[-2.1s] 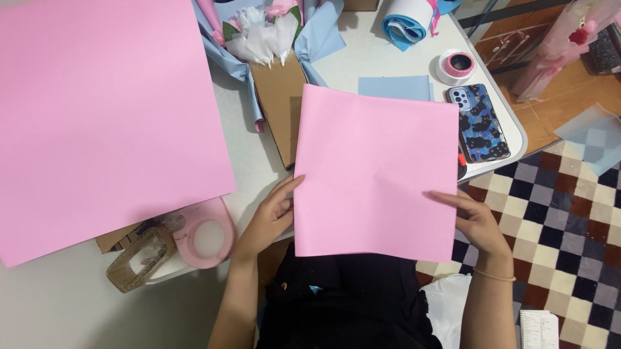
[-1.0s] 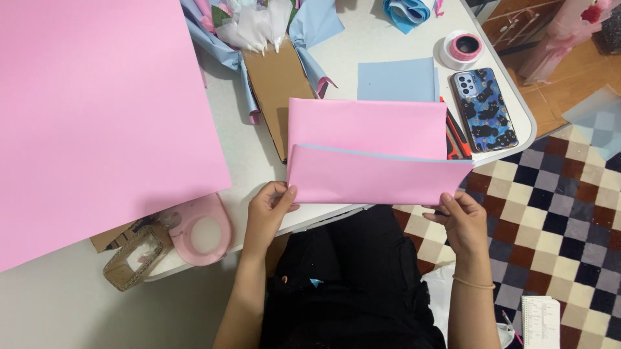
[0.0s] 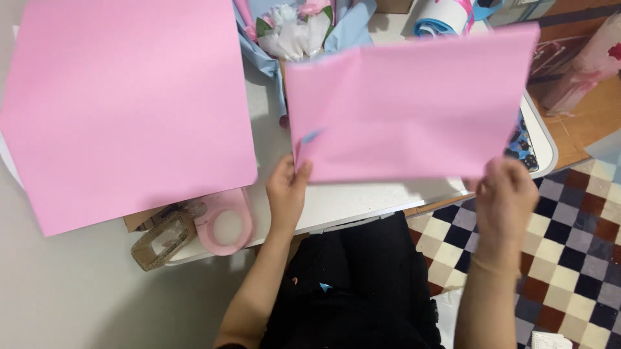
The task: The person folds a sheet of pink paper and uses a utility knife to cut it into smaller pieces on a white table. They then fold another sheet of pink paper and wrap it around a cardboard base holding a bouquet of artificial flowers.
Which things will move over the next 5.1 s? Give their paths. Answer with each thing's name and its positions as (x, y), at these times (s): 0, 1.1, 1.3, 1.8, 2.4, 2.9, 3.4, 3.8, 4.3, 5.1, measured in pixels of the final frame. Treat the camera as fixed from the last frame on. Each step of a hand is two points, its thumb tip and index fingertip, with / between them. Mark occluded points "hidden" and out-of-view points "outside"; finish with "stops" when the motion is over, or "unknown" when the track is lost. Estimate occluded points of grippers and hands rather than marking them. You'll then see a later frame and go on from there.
folded pink wrapping paper with blue backing: (406, 114) (431, 152) (410, 134) (372, 144) (377, 143) (373, 140) (371, 136) (375, 134) (375, 96) (364, 117)
artificial flower bouquet on cardboard base: (296, 48) (343, 171) (349, 170) stops
left hand: (309, 164)/(306, 157) (329, 193)/(325, 185) (326, 191)/(323, 179) (310, 200)/(297, 172) (315, 221)/(312, 219) (306, 203)/(303, 210) (304, 201)/(302, 212) (303, 200)/(303, 193) (295, 172)/(293, 159) (294, 178)/(300, 182)
right hand: (481, 167)/(480, 167) (358, 274)/(418, 211) (442, 238)/(479, 192) (479, 155)/(470, 163) (479, 185)/(473, 171) (470, 176)/(465, 172) (464, 166)/(464, 162) (462, 165)/(458, 164) (478, 119)/(485, 119) (453, 126)/(457, 146)

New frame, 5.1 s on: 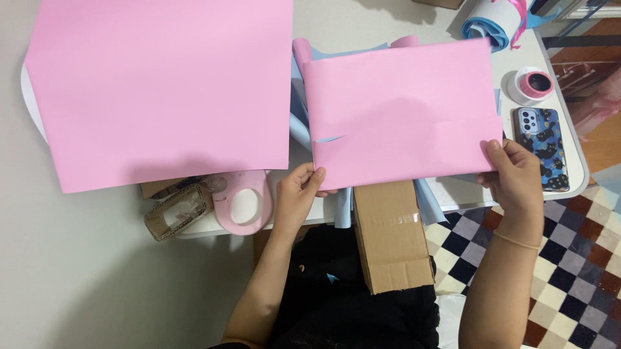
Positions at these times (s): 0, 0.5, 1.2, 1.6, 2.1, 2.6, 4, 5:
folded pink wrapping paper with blue backing: (404, 115) (411, 107) (399, 112) (400, 114) (463, 165) (468, 204) (456, 182) (440, 153)
artificial flower bouquet on cardboard base: (379, 170) (379, 170) (379, 170) (379, 170) (398, 146) (403, 160) (400, 175) (400, 175)
left hand: (323, 169)/(327, 174) (322, 162)/(322, 160) (318, 170)/(323, 169) (314, 169)/(319, 165) (335, 192)/(337, 195) (353, 215)/(354, 209) (351, 208)/(350, 209) (337, 204)/(333, 213)
right hand: (493, 138)/(493, 159) (484, 139)/(488, 135) (489, 137)/(478, 143) (449, 222)/(444, 205) (380, 271)/(389, 242) (376, 278)/(377, 255) (564, 245)/(555, 226) (517, 232)/(510, 222)

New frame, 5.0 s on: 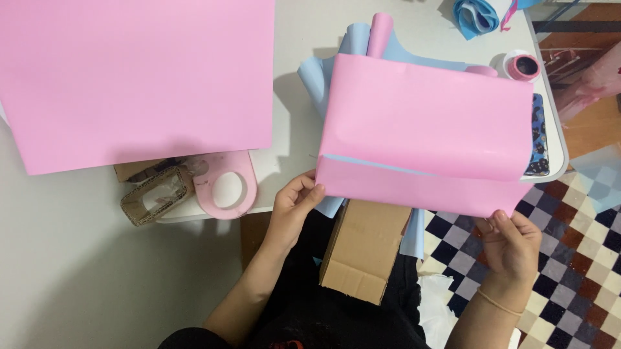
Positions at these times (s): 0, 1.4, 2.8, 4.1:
folded pink wrapping paper with blue backing: (427, 136) (436, 147) (450, 152) (450, 143)
left hand: (323, 187)/(319, 196) (333, 187)/(343, 179) (344, 181)/(349, 170) (340, 178)/(340, 171)
right hand: (498, 215)/(491, 205) (490, 233)/(487, 219) (499, 232)/(503, 223) (515, 219)/(521, 209)

